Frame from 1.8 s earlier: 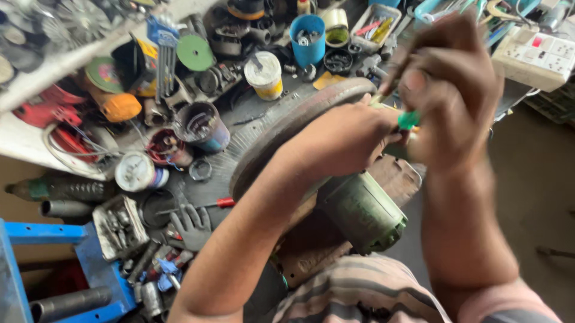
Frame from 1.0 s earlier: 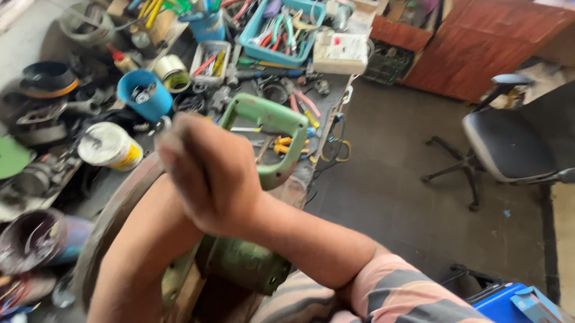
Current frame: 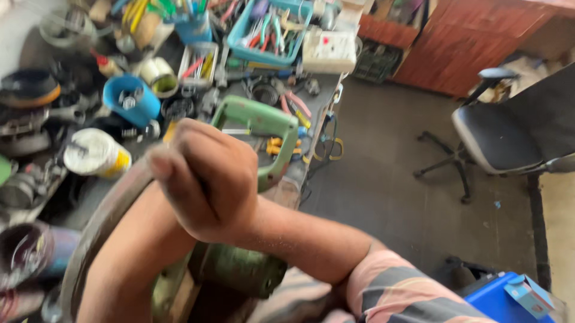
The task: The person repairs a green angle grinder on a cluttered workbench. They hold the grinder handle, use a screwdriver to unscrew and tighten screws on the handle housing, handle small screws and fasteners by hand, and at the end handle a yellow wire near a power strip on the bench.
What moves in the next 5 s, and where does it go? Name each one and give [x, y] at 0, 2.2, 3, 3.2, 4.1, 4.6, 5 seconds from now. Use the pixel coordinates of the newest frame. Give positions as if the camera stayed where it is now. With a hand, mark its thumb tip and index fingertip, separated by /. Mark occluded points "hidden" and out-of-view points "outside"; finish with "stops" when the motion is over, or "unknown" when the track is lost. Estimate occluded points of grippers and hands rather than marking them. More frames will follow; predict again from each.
green-handled screwdriver: hidden hidden [198, 174] [147, 229] outside hidden hidden
left hand: [212, 189]/[202, 183] [222, 187]/[231, 183] [228, 177]/[226, 179] [224, 187]/[230, 186] outside outside outside

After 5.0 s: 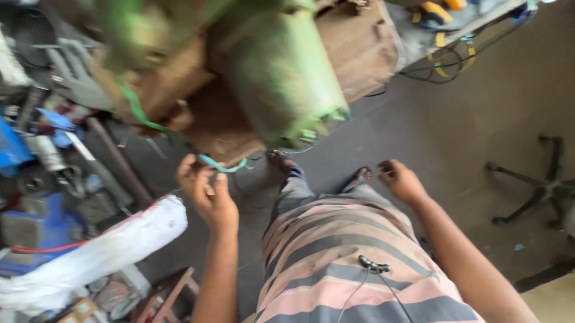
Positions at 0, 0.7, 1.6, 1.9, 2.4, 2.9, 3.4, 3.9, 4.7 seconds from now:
teal cord with yellow wire ends: [447, 58] [447, 58] [455, 81] [452, 104] outside [542, 77] [484, 56] [499, 63] [505, 50]
left hand: [222, 175]/[214, 167] [437, 177]/[442, 163] [515, 27]/[533, 9] [533, 46]/[502, 65] outside outside outside outside outside
right hand: [376, 172]/[378, 163] [515, 78]/[510, 74] outside outside outside outside outside outside outside

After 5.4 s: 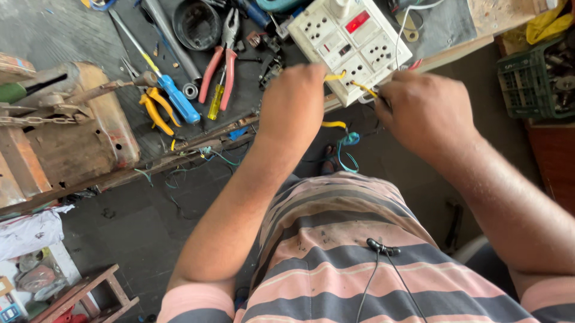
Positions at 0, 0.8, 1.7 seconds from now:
teal cord with yellow wire ends: [347, 133] [346, 120] [337, 131]
left hand: [320, 76]/[324, 73] [352, 58]/[345, 56] [336, 89]/[336, 82]
right hand: [376, 103]/[390, 102] [362, 89]/[367, 85] [363, 96]/[366, 83]

